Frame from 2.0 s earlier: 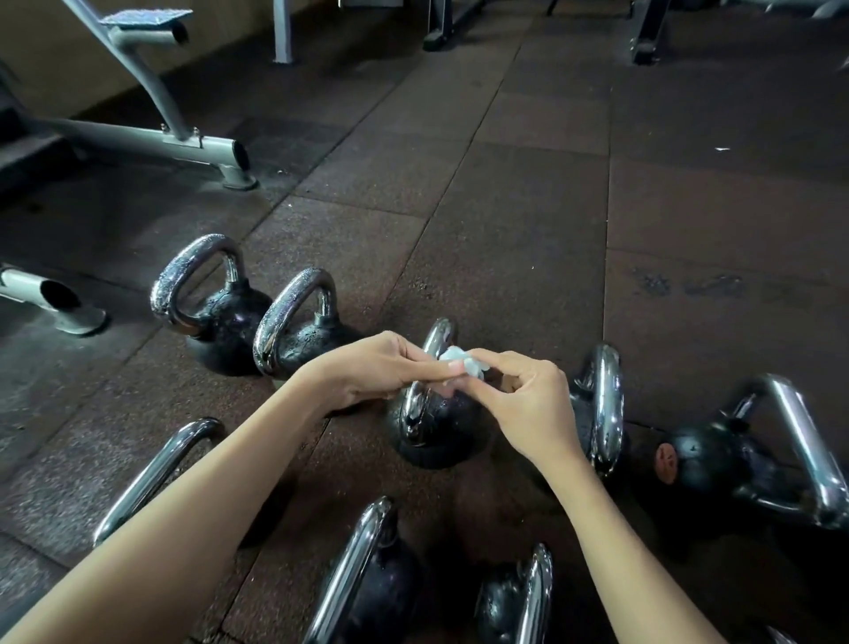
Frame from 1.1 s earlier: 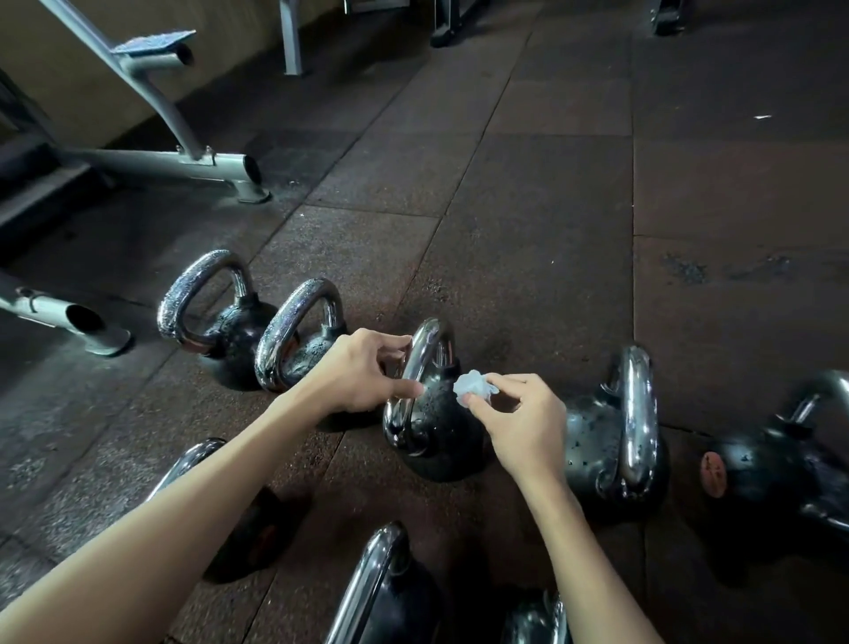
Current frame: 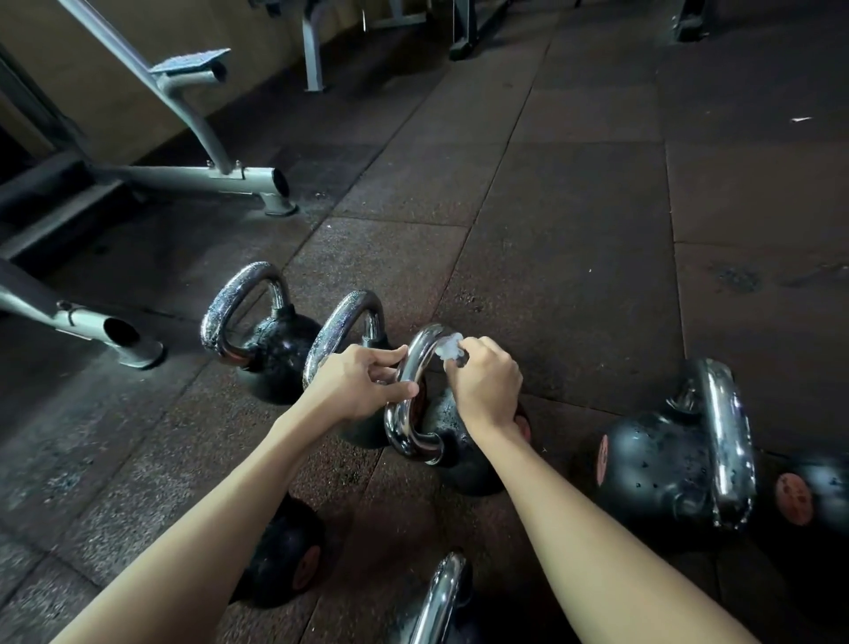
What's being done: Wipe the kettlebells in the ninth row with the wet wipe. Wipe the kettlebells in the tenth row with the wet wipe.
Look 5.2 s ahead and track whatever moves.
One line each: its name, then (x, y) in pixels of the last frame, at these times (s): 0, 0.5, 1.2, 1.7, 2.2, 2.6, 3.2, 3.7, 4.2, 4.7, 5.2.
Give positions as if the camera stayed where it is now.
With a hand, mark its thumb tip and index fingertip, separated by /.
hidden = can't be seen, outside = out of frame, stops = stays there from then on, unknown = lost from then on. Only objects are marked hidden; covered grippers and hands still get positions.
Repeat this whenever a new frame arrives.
crumpled white wet wipe: (450, 348) (437, 367) (420, 412) (414, 423) (429, 427) (517, 377) (554, 349) (461, 305) (353, 290) (346, 303) (331, 310)
black kettlebell with chrome handle: (451, 425) (446, 426) (454, 428) (453, 427) (457, 429) (492, 433) (503, 437) (478, 439) stops
black kettlebell with chrome handle: (358, 369) (358, 369) (358, 369) (358, 369) (358, 369) (358, 369) (358, 369) (358, 369) (348, 379) (334, 382) (331, 389)
left hand: (418, 388)/(406, 345) (416, 394)/(404, 352) (413, 393)/(401, 352) (407, 389)/(395, 350) (422, 389)/(406, 351) (489, 391)/(465, 348) (517, 399)/(475, 410) (350, 329)/(339, 314) (322, 360)/(309, 339) (328, 358)/(323, 350) (320, 375)/(323, 352)
right hand: (454, 360)/(461, 360) (433, 370)/(436, 360) (413, 421)/(407, 404) (416, 428)/(403, 425) (430, 427)/(417, 428) (519, 384)/(517, 363) (561, 360)/(560, 334) (464, 312)/(465, 293) (352, 301)/(356, 291) (349, 318)/(355, 292) (334, 317)/(327, 302)

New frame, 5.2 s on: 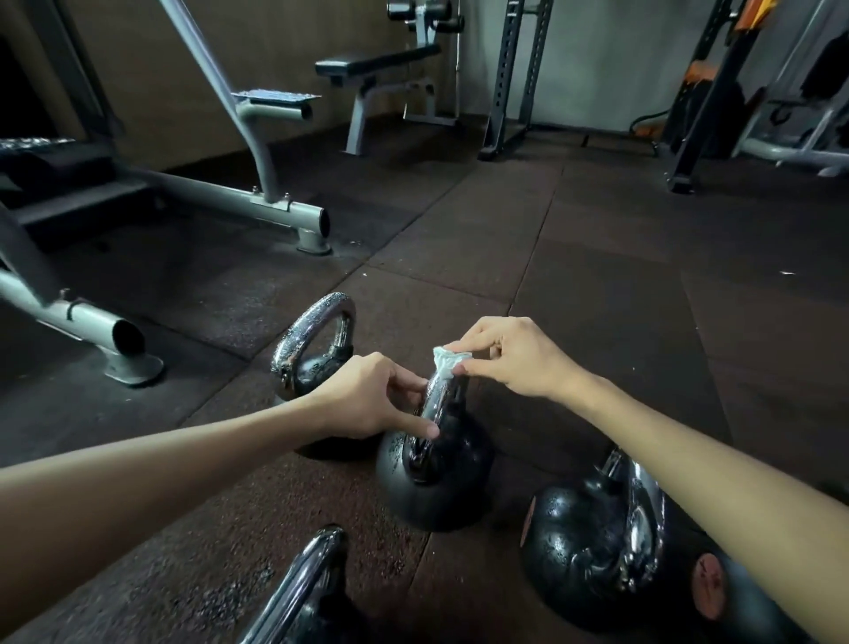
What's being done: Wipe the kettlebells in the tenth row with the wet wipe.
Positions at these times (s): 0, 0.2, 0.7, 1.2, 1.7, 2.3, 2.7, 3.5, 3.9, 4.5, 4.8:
crumpled white wet wipe: (450, 360) (448, 379) (449, 357) (430, 391) (426, 412) (405, 456) (412, 469) (408, 490) (482, 352) (434, 394) (441, 375)
black kettlebell with chrome handle: (435, 451) (439, 453) (434, 454) (426, 454) (422, 456) (413, 458) (413, 461) (416, 465) (429, 459) (429, 473) (433, 477)
left hand: (442, 433)/(434, 406) (442, 437)/(440, 394) (441, 439)/(435, 399) (402, 458)/(427, 412) (436, 378)/(442, 351) (441, 404)/(451, 355) (439, 404)/(448, 353) (448, 401)/(452, 349) (448, 411)/(441, 376) (423, 457)/(439, 426) (419, 492)/(429, 436)
right hand: (454, 369)/(445, 350) (451, 394)/(448, 369) (441, 355)/(445, 346) (424, 399)/(427, 383) (418, 431)/(425, 397) (420, 462)/(411, 442) (443, 468)/(417, 458) (440, 471)/(417, 479) (473, 363)/(485, 342) (431, 410)/(432, 376) (434, 384)/(439, 361)

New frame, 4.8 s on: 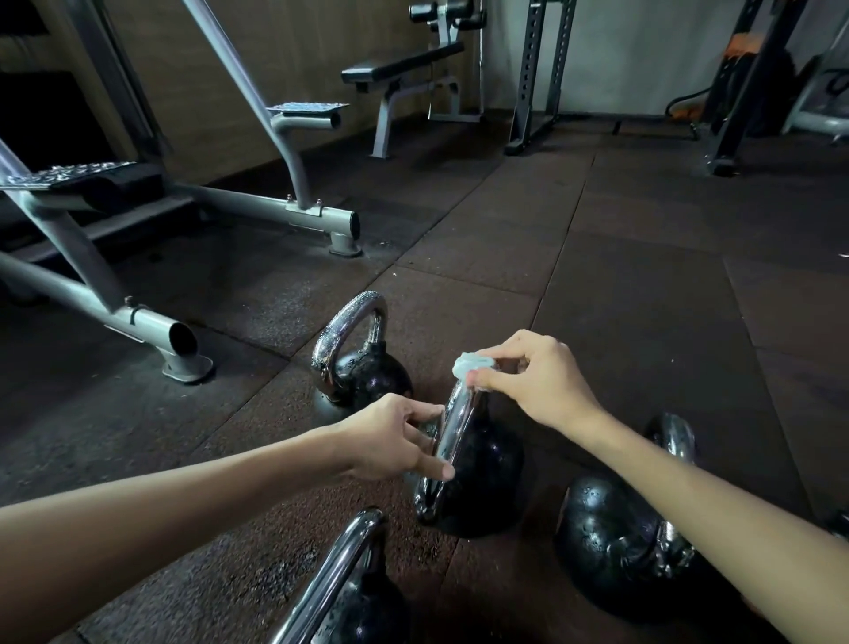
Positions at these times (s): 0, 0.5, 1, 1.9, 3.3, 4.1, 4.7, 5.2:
crumpled white wet wipe: (472, 365) (469, 375) (470, 378) (487, 416) (464, 347) (426, 365) (436, 377) (468, 381)
black kettlebell with chrome handle: (467, 462) (470, 463) (467, 471) (460, 480) (461, 444) (461, 444) (469, 445) (484, 448)
left hand: (453, 477)/(462, 425) (448, 483)/(464, 443) (444, 515)/(453, 468) (432, 556)/(432, 432) (447, 362)/(463, 354) (435, 383)/(420, 377) (447, 394)/(431, 385) (473, 396)/(467, 381)
right hand: (465, 374)/(469, 352) (458, 385)/(463, 362) (475, 378)/(469, 362) (482, 423)/(465, 408) (467, 363)/(481, 343) (451, 393)/(458, 350) (453, 421)/(465, 368) (512, 451)/(519, 377)

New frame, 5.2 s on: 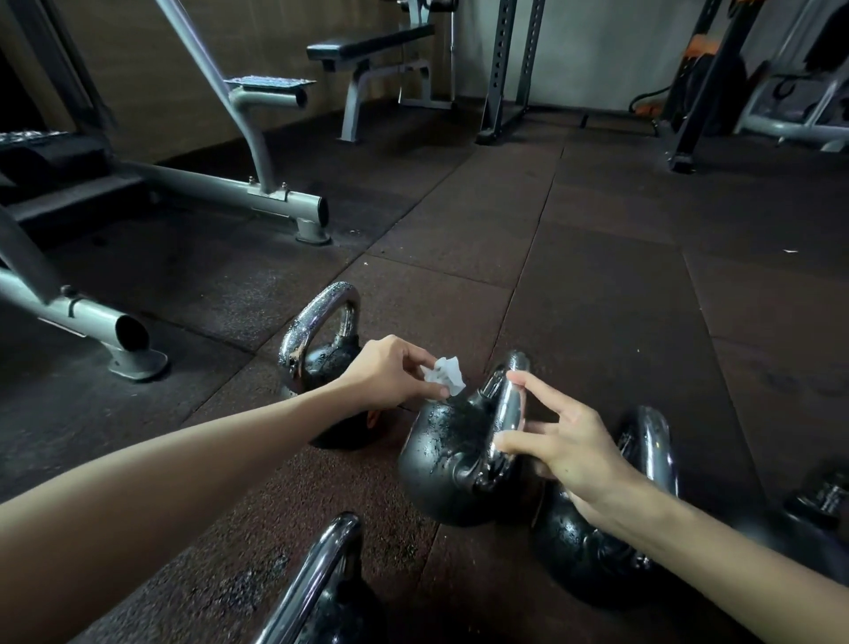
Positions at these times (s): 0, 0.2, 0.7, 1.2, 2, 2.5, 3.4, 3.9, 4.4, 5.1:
crumpled white wet wipe: (446, 376) (485, 365) (475, 355) (513, 370) (507, 379) (515, 361) (559, 377) (555, 403) (532, 431) (484, 478)
black kettlebell with chrome handle: (464, 447) (470, 448) (456, 437) (474, 444) (485, 449) (479, 446) (484, 455) (481, 461) (485, 462) (482, 450)
left hand: (451, 392)/(444, 376) (492, 382)/(485, 365) (476, 362)/(472, 375) (511, 377)/(508, 382) (499, 380)/(502, 391) (518, 359)/(525, 357) (557, 379)/(549, 360) (551, 405)/(539, 390) (530, 438)/(523, 425) (475, 478)/(487, 460)
right hand: (493, 450)/(499, 372) (496, 461)/(534, 364) (465, 432)/(504, 348) (509, 444)/(551, 366) (517, 442)/(560, 369) (509, 441)/(553, 367) (515, 446)/(562, 385) (526, 454)/(564, 389) (532, 457)/(564, 391) (529, 447)/(556, 383)

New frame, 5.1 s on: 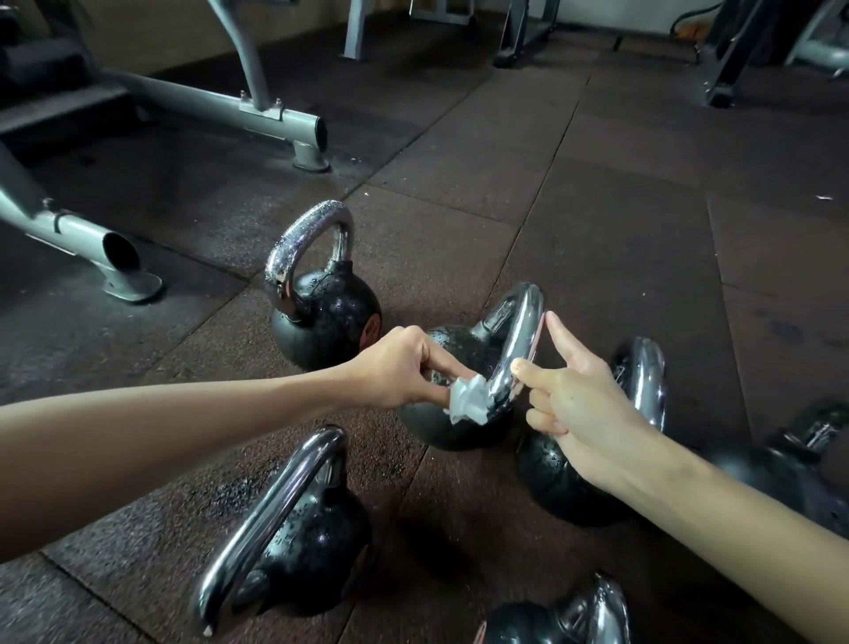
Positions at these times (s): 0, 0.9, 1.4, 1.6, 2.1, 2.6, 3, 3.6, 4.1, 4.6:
crumpled white wet wipe: (470, 400) (426, 372) (418, 294) (455, 282) (507, 282) (473, 290) (455, 288) (434, 278) (434, 245) (413, 270)
black kettlebell with chrome handle: (471, 374) (452, 372) (436, 365) (436, 365) (436, 365) (434, 361) (435, 356) (420, 350) (426, 349) (418, 352)
left hand: (461, 399)/(474, 383) (422, 366)/(435, 352) (410, 301)/(420, 277) (454, 287)/(461, 264) (469, 315)/(478, 266) (449, 315)/(464, 265) (436, 309)/(450, 259) (401, 296)/(417, 254) (405, 295)/(422, 254) (395, 292)/(412, 253)
right hand: (517, 370)/(552, 309) (476, 347)/(519, 292) (448, 297)/(463, 261) (457, 302)/(462, 255) (497, 293)/(511, 277) (472, 294)/(490, 284) (454, 297)/(461, 290) (434, 280)/(441, 268) (439, 250)/(446, 235) (416, 272)/(422, 258)

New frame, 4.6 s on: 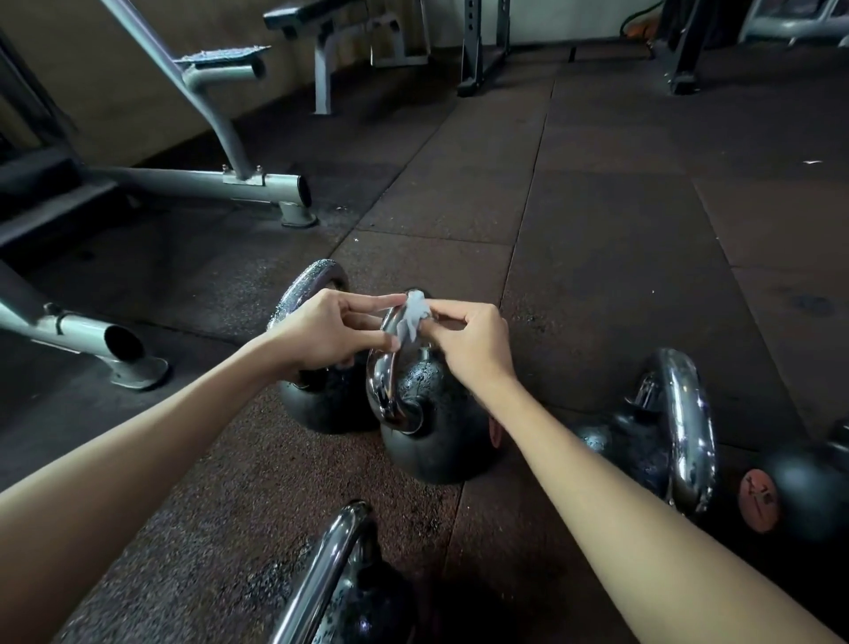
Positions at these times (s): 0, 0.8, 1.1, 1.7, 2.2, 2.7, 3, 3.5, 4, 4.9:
crumpled white wet wipe: (414, 316) (393, 414) (399, 418) (424, 331) (416, 325) (417, 335) (418, 341) (366, 388) (378, 409) (485, 241)
black kettlebell with chrome handle: (434, 398) (416, 400) (417, 402) (428, 402) (426, 403) (430, 404) (431, 404) (429, 406) (435, 408) (485, 404)
left hand: (399, 344)/(410, 300) (378, 342)/(386, 297) (378, 342)/(387, 296) (398, 344)/(403, 295) (391, 343)/(395, 295) (407, 343)/(407, 294) (403, 344)/(405, 296) (400, 343)/(402, 296) (409, 342)/(412, 296) (407, 314)/(416, 285)
right hand: (418, 318)/(421, 301) (396, 415)/(395, 401) (408, 418)/(399, 402) (420, 337)/(432, 320) (414, 317)/(417, 311) (410, 337)/(414, 328) (409, 332)/(418, 329) (393, 382)/(400, 373) (406, 391)/(407, 386) (489, 249)/(491, 228)

